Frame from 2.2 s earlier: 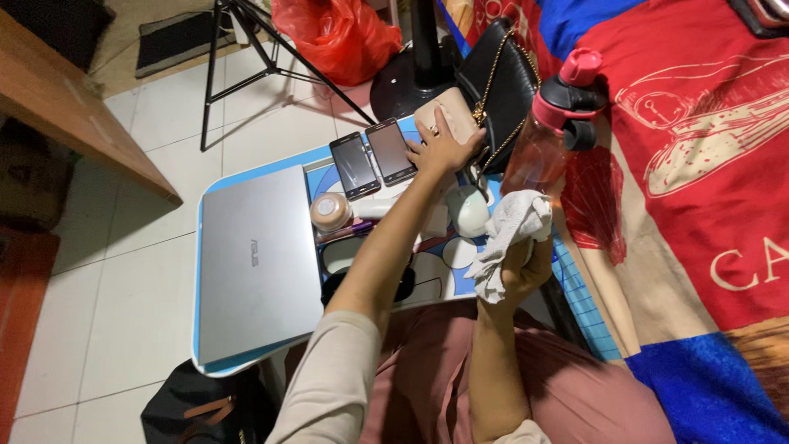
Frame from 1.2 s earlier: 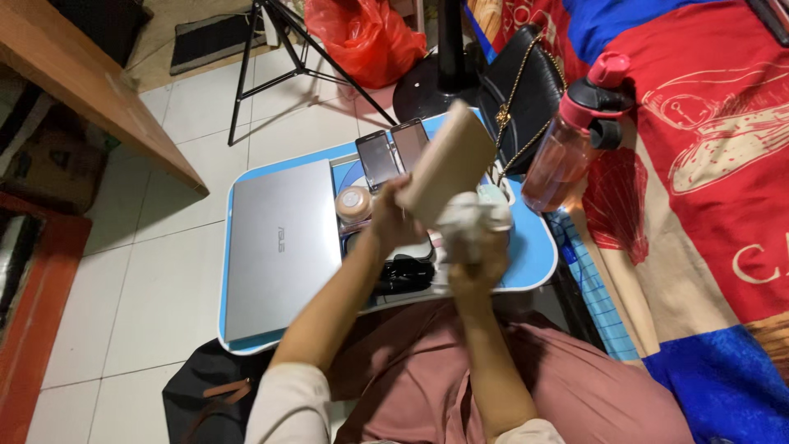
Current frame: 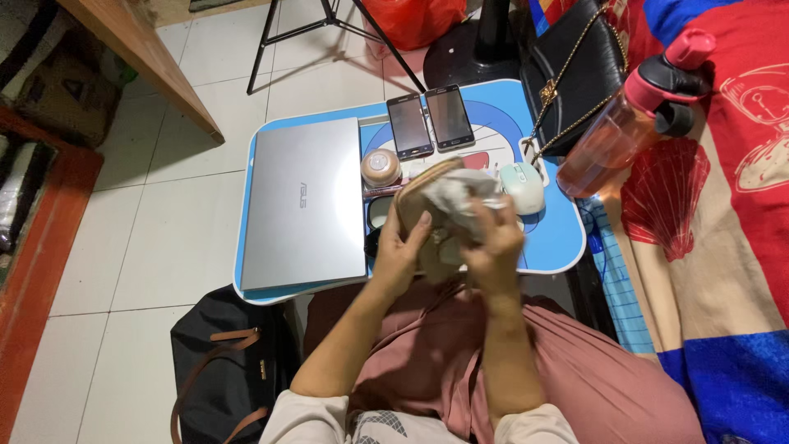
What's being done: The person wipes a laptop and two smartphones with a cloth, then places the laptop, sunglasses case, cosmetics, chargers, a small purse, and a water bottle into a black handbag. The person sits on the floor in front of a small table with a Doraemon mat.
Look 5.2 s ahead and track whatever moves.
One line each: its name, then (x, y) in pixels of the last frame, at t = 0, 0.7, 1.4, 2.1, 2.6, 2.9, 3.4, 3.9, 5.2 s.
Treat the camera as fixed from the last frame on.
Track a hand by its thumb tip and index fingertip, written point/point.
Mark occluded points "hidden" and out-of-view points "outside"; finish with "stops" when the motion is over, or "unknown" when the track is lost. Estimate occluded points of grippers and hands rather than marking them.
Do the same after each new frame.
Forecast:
beige wallet: (429, 210) (392, 177) (451, 112) (493, 105) stops
white cloth: (466, 197) (446, 234) (643, 216) (662, 232) (660, 253) (687, 269) (668, 268) (563, 225) (542, 223)
left hand: (427, 219)/(416, 189) (375, 197)/(360, 177) (412, 96)/(401, 78) (473, 77)/(459, 64) (503, 101)/(481, 70) (543, 202)/(542, 138) (482, 363)/(481, 312) (497, 365)/(496, 311) (335, 215)/(303, 194)
right hand: (452, 216)/(470, 196) (439, 223)/(442, 209) (617, 234)/(653, 215) (644, 238)/(670, 232) (658, 243)/(679, 233) (667, 254)/(683, 242) (651, 251)/(669, 239) (550, 224)/(583, 211) (410, 249)/(392, 236)

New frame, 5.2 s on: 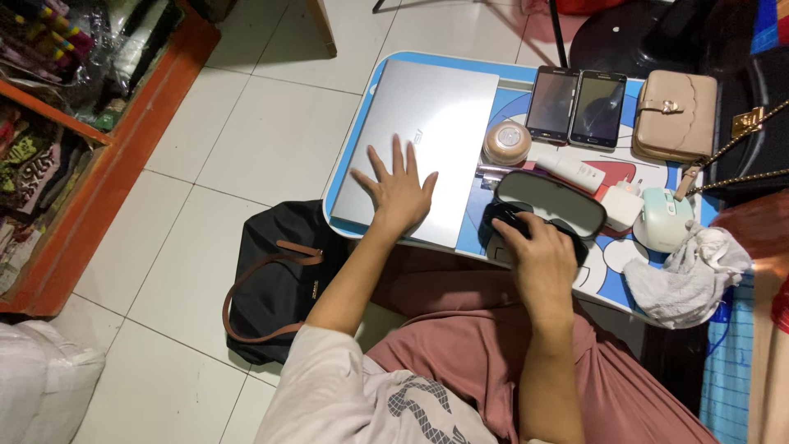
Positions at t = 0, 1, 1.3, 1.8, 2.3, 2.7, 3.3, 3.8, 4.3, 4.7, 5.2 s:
left hand: (436, 175)/(410, 142) (424, 183)/(429, 172) (410, 167)/(379, 137) (420, 110)/(382, 95) (410, 111)/(376, 98) (410, 111)/(376, 99) (408, 109)/(374, 97) (407, 109)/(373, 97) (407, 109)/(374, 99) (408, 109)/(375, 96) (418, 164)/(404, 131)
right hand: (512, 242)/(498, 221) (442, 243)/(457, 212) (438, 247)/(461, 210) (445, 239)/(473, 204) (457, 234)/(475, 203) (455, 213)/(478, 194) (457, 206)/(476, 191) (460, 195)/(457, 188) (456, 171)/(449, 169) (444, 178)/(448, 169) (442, 178)/(446, 167)

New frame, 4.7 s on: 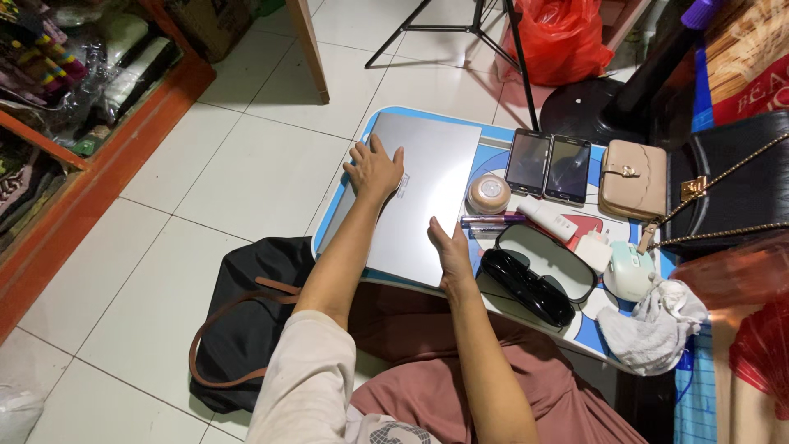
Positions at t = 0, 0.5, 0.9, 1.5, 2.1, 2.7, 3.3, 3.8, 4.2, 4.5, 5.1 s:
silver ASUS laptop: (412, 199) (408, 193) (411, 186) (416, 182) (413, 201) (388, 264) (432, 241) (447, 234) (462, 221) (473, 202) (455, 226)
black tote bag with brown handles: (249, 321) (249, 321) (249, 321) (266, 303) (229, 283) (272, 176) (355, 204) (353, 236) (370, 228) (382, 217) (400, 214)
left hand: (400, 152)/(369, 137) (406, 204)/(395, 172) (350, 287)/(323, 254) (293, 320)/(282, 314) (149, 247)/(134, 236) (209, 114)/(201, 82) (346, 211)/(348, 192) (406, 203)/(389, 170) (423, 211)/(409, 165) (450, 197)/(442, 165) (448, 198)/(430, 173)
right hand: (431, 220)/(434, 212) (429, 219)/(433, 209) (437, 218)/(440, 207) (443, 206)/(446, 200) (449, 239)/(452, 222) (453, 298)/(441, 278) (472, 269)/(470, 253) (430, 261)/(434, 244) (433, 263)/(438, 246) (434, 256)/(438, 236) (431, 246)/(434, 232)

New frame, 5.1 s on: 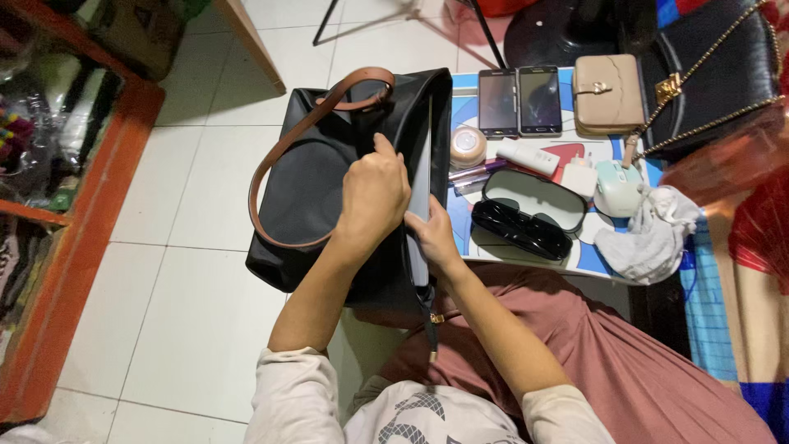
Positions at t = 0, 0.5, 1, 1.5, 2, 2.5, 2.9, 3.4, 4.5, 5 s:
silver ASUS laptop: (422, 185) (423, 185) (448, 188) stops
black sunglasses case: (528, 217) (528, 217) (528, 217) (519, 206) (462, 171) hidden hidden hidden hidden hidden
left hand: (401, 159)/(377, 139) (407, 165)/(391, 157) (411, 171)/(390, 150) (405, 193)/(415, 151) (392, 194)/(390, 155) (407, 192)/(406, 154) (408, 204)/(414, 170) (412, 222)/(425, 172) (401, 214)/(397, 189) (402, 211)/(396, 188)
right hand: (404, 212)/(405, 197) (396, 228)/(417, 194) (512, 265)/(559, 180) (523, 238)/(555, 191) (473, 184)/(484, 165) (389, 132)/(394, 116) (445, 168)/(461, 125) (453, 167)/(475, 121) (449, 197)/(452, 170) (505, 204)/(512, 192)

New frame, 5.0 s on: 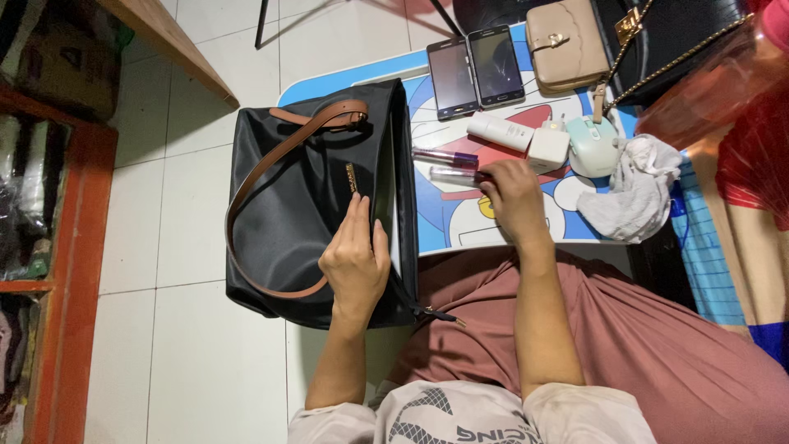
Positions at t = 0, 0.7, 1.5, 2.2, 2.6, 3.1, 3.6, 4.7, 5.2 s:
black tote bag with brown handles: (318, 203) (324, 204) (328, 194) (319, 203) (323, 201) (317, 204) (317, 201) (303, 209) (313, 206)
purple and silver cosmetic tube: (459, 176) hidden hidden (385, 229) (385, 229) hidden hidden hidden hidden
purple and silver cosmetic tube: (446, 157) (446, 157) (433, 160) (444, 186) (406, 268) hidden hidden hidden hidden
white cosmetic bottle: (501, 131) (501, 131) (501, 131) (501, 131) (501, 131) (501, 131) (501, 131) (501, 131) (413, 155)
white charger plug: (547, 148) (547, 148) (547, 148) (547, 148) (547, 148) (547, 148) (530, 167) hidden hidden
left hand: (373, 219)/(362, 197) (392, 320)/(351, 274) (406, 305)/(377, 266) (368, 266)/(377, 235) (369, 257)/(370, 228) (381, 260)/(387, 237) (378, 267)/(382, 240) (375, 264)/(377, 240) (375, 260)/(379, 233)
right hand: (482, 185)/(486, 171) (411, 232)/(402, 215) (441, 187)/(434, 168) (463, 197)/(457, 185) (403, 260)/(390, 244) (497, 181)/(515, 149) (509, 188)/(526, 153) (460, 187)/(451, 153) (432, 166)/(430, 144)

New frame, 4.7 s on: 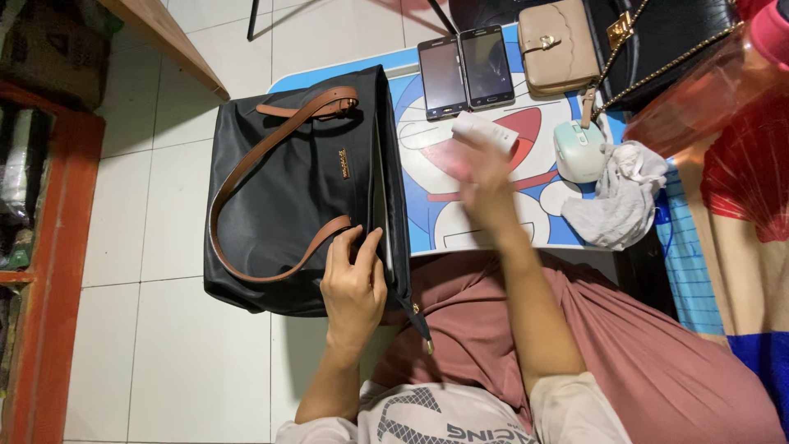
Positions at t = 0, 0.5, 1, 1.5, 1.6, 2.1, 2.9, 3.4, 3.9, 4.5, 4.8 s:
black tote bag with brown handles: (302, 195) (313, 192) (318, 189) (323, 192) (322, 192) (320, 191) (312, 189) (309, 201) (304, 204) stops
white cosmetic bottle: (486, 133) (415, 145) hidden hidden hidden hidden hidden hidden hidden hidden hidden
mint green computer mouse: (579, 150) (579, 150) (579, 150) (579, 150) (579, 150) (571, 139) (404, 256) hidden hidden hidden hidden
black smartphone: (441, 78) (441, 78) (441, 78) (441, 78) (441, 78) (441, 78) (441, 78) (441, 78) (441, 78) (423, 88) (443, 102)
left hand: (373, 254)/(376, 229) (373, 250)/(378, 223) (384, 249)/(387, 221) (390, 251)/(395, 223) (388, 251)/(394, 224) (388, 251)/(395, 227) (384, 248)/(380, 237) (389, 249)/(383, 241) (389, 251)/(384, 248) (389, 250)/(384, 247) (374, 249)/(372, 247)
right hand: (461, 180)/(454, 145) (434, 158)/(433, 136) (380, 168)/(370, 139) (396, 154)/(391, 122) (445, 150)/(463, 131) (546, 159)/(592, 127) (404, 278)/(391, 246) (379, 244)/(375, 232) (454, 104)/(500, 69) (419, 125)/(445, 89) (448, 135)/(469, 111)

